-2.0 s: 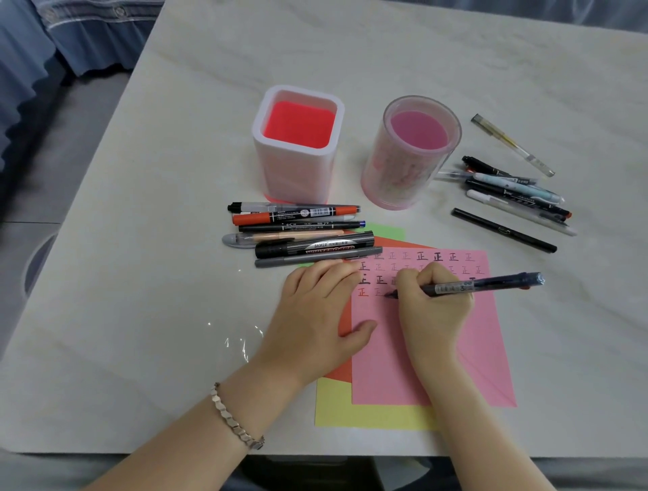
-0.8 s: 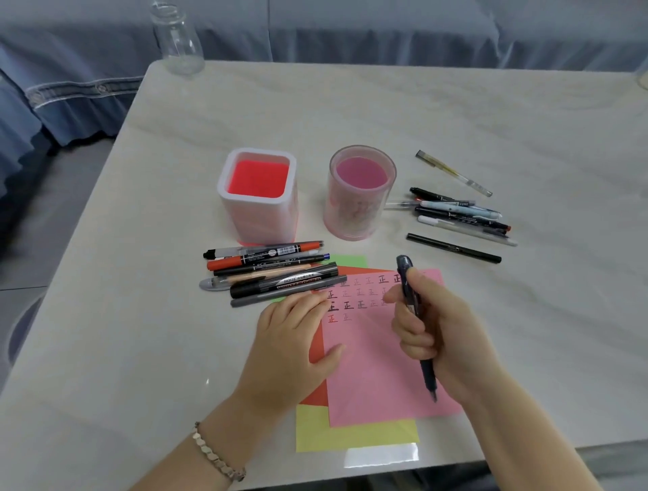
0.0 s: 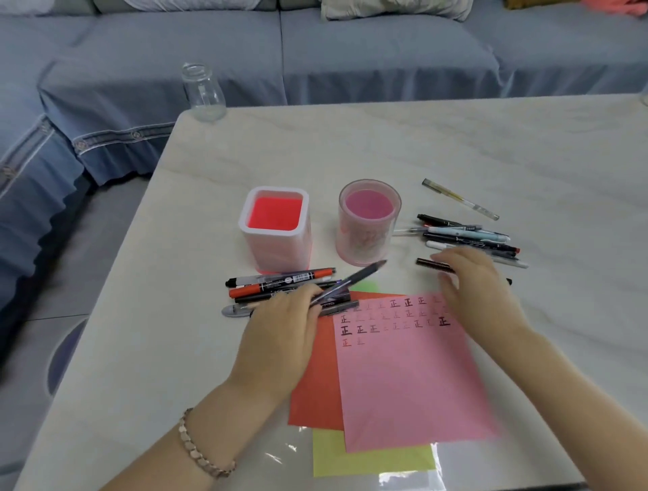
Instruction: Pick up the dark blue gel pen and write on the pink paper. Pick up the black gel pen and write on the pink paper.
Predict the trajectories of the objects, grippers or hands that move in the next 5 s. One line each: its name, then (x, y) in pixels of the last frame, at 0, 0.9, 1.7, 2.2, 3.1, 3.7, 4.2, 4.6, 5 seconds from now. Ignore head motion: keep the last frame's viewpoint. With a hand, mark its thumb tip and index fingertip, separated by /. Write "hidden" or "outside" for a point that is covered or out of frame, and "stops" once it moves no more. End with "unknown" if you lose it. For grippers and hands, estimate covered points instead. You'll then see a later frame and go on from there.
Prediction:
dark blue gel pen: (344, 284) (276, 276) stops
black gel pen with gold lettering: (456, 270) (370, 319) (418, 307) (457, 321) (432, 325) (421, 331) (416, 330) (419, 327) (421, 328)
slim black pen cap: (425, 262) hidden hidden hidden (288, 328) stops
left hand: (318, 304)/(322, 297) (356, 320)/(355, 304) (378, 322)/(375, 336) (293, 352)/(307, 327) (364, 383)/(374, 355) stops
right hand: (444, 278)/(431, 257) (362, 320)/(348, 314) (374, 297)/(395, 324) (419, 300)/(428, 326) (394, 304)/(406, 337) (387, 315)/(399, 340) (383, 315)/(395, 339) (386, 316)/(396, 339) (388, 321)/(400, 341)

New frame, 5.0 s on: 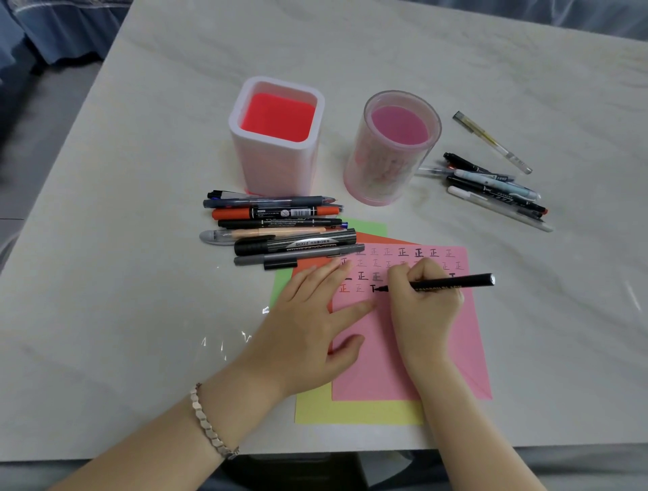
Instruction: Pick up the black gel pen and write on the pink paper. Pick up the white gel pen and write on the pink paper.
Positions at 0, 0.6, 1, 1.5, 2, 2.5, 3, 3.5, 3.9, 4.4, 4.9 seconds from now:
black gel pen with gold lettering: (437, 283) (435, 283) (437, 284) (440, 286) (486, 292) (468, 290) (501, 282) (473, 294) (513, 289) (293, 216) (295, 223)
slim black pen cap: (280, 264) (280, 264) (280, 264) (280, 264) (289, 263) (287, 275) (350, 277) (371, 295) hidden hidden hidden
white gel pen: (499, 209) (499, 209) (499, 209) (499, 209) (499, 209) (499, 209) (499, 209) (499, 209) (499, 209) (479, 202) (466, 204)
left hand: (359, 332)/(371, 303) (358, 333)/(370, 304) (359, 332)/(371, 303) (359, 332)/(371, 303) (292, 278)/(291, 260) (290, 279)/(285, 276) (361, 281)/(369, 279) (392, 300)/(406, 293) (421, 295)/(434, 321) (263, 219)/(264, 217) (286, 249)/(291, 234)
right hand: (397, 271)/(410, 294) (393, 268)/(403, 293) (395, 271)/(407, 295) (402, 274)/(415, 297) (438, 260)/(443, 286) (409, 261)/(421, 293) (475, 233)/(441, 272) (439, 248)/(417, 289) (467, 246)/(456, 291) (492, 216)/(483, 197) (470, 209)/(468, 203)

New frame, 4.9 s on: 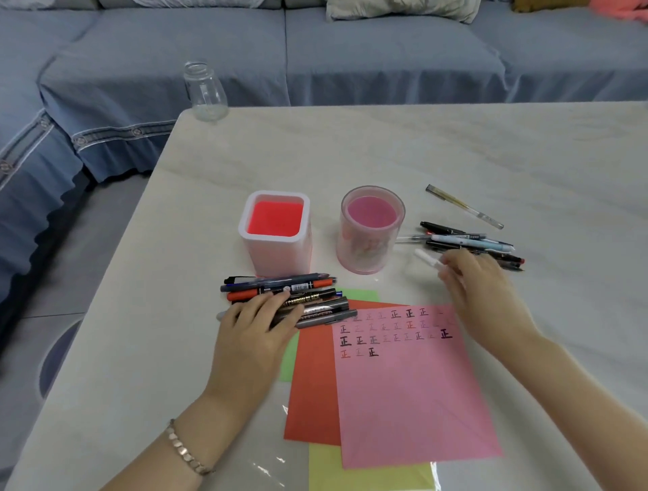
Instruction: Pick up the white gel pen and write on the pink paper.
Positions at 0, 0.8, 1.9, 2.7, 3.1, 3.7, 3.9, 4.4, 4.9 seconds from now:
white gel pen: (441, 265) (394, 305) (476, 335) (450, 341) (453, 340) (462, 373) (453, 376) (492, 376) (531, 388)
white pen cap: (426, 257) (347, 328) (291, 331) stops
left hand: (290, 322)/(295, 308) (350, 324)/(362, 334) (377, 395)/(387, 366) (377, 395)/(388, 365) (376, 395)/(388, 365) (377, 397)/(381, 371) (377, 396)/(381, 372) (376, 398)/(380, 374) (349, 360)/(353, 344)
right hand: (444, 270)/(442, 264) (412, 294)/(401, 299) (411, 309)/(417, 333) (396, 323)/(411, 354) (400, 327)/(414, 353) (400, 346)/(399, 347) (396, 352)/(402, 366) (430, 351)/(436, 363) (473, 351)/(465, 357)

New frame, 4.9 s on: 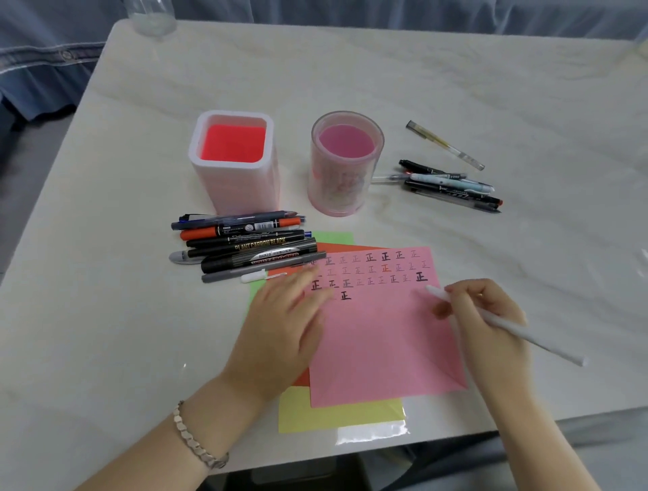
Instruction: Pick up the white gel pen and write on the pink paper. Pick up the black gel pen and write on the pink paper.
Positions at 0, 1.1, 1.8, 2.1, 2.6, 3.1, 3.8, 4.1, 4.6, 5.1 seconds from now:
white gel pen: (504, 325) (445, 336) (429, 334) (430, 338) (376, 281) (14, 245) outside hidden hidden hidden
white pen cap: (257, 275) (334, 308) (345, 326) (346, 344) (292, 296) outside hidden hidden hidden hidden
black pen with white lettering: (452, 192) (452, 192) (452, 192) (452, 192) (452, 192) (452, 192) (452, 192) (452, 192) (452, 192) (445, 209)
black pen cap with clip: hidden hidden hidden hidden hidden hidden hidden hidden (414, 184) (417, 204)
left hand: (320, 304)/(326, 289) (337, 321)/(343, 305) (362, 336)/(365, 306) (367, 354)/(379, 328) (322, 289)/(325, 301) outside (7, 270)/outside (223, 275)/(232, 244) (321, 315)/(312, 277) (325, 316)/(315, 281)
right hand: (449, 291)/(441, 297) (395, 329)/(400, 336) (401, 350)/(383, 332) (422, 304)/(396, 343) (354, 254)/(366, 296) (139, 269)/(138, 280) (154, 281)/(149, 291) (268, 262)/(263, 273) (442, 213)/(430, 200) (440, 208)/(445, 198)

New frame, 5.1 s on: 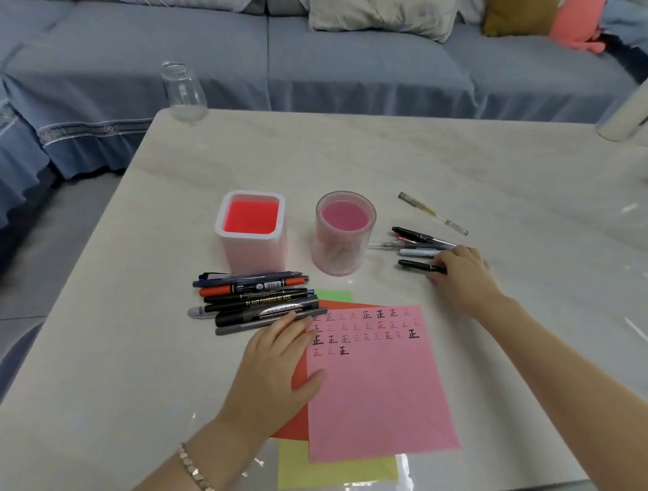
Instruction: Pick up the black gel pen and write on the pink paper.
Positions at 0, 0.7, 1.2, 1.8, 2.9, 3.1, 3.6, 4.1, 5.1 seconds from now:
black pen with white lettering: (435, 268) (375, 340) (396, 349) (434, 349) (413, 346) (412, 347) (414, 346) (413, 345) (430, 346)
black pen cap with clip: (409, 264) hidden hidden hidden (253, 352) stops
left hand: (325, 369)/(316, 334) (342, 332)/(350, 319) (367, 373)/(377, 363) (292, 344)/(300, 325) (346, 391)/(360, 366) (347, 393)/(361, 365) (347, 391)/(360, 363) (346, 390)/(358, 364) (337, 377)/(349, 353)
right hand: (430, 268)/(434, 259) (355, 358)/(336, 324) (348, 328)/(375, 362) (405, 322)/(384, 325) (374, 323)/(385, 352) (375, 325)/(384, 353) (375, 331)/(385, 355) (375, 327)/(384, 352) (392, 317)/(396, 349)

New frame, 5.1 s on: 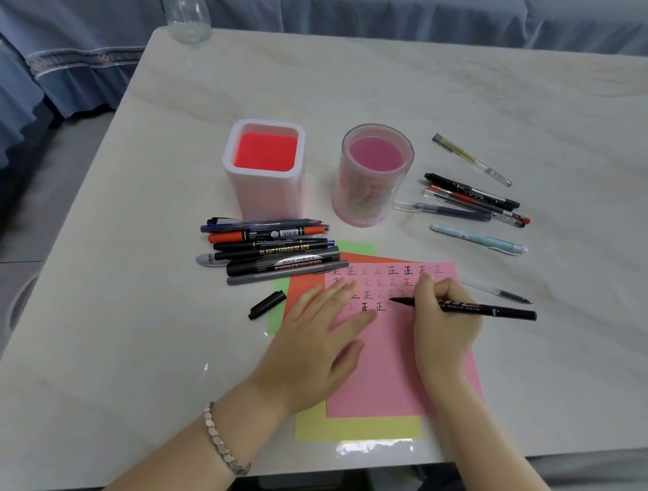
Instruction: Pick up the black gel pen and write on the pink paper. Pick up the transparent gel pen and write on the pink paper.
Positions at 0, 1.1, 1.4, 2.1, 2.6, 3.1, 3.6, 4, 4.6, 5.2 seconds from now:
black pen with white lettering: (464, 308) (431, 313) (446, 314) (302, 259) (263, 247) stops
black pen cap with clip: (267, 305) (350, 316) (374, 330) (267, 271) (217, 251) stops
transparent gel pen with black ends: (483, 289) (483, 289) (483, 289) (470, 267) (474, 263) (463, 289) (476, 275) (470, 305) (458, 306) (458, 305)
left hand: (359, 336)/(371, 311) (378, 315)/(383, 315) (403, 319)/(394, 338) (275, 267)/(276, 261) (334, 308)/(338, 273) (375, 347)/(366, 300) (374, 347)/(381, 327) (374, 346)/(385, 327) stops
right hand: (423, 275)/(427, 309) (426, 273)/(400, 317) (434, 287)/(423, 331) (484, 278)/(472, 257) (452, 264)/(467, 271) (431, 264)/(420, 287) (484, 246)/(434, 261) (433, 265)/(416, 288) (416, 278)/(423, 310) (416, 283)/(422, 312)

